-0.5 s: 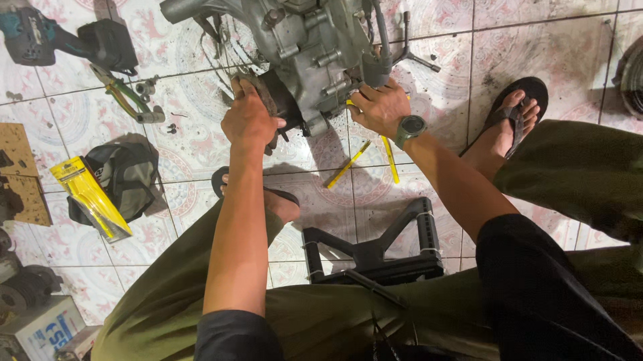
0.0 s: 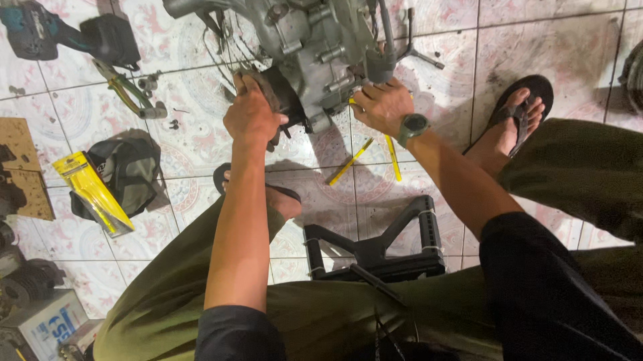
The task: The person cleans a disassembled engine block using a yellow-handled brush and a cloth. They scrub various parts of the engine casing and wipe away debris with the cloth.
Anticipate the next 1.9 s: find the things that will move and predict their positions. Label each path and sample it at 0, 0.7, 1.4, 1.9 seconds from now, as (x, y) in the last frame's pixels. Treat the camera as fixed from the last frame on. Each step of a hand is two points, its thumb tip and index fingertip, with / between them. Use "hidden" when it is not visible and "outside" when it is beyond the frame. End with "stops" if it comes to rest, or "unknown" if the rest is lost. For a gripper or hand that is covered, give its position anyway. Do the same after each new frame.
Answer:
right hand: (353, 105)/(361, 106) (351, 105)/(359, 106) (353, 103)/(360, 104) (348, 91)/(359, 84)

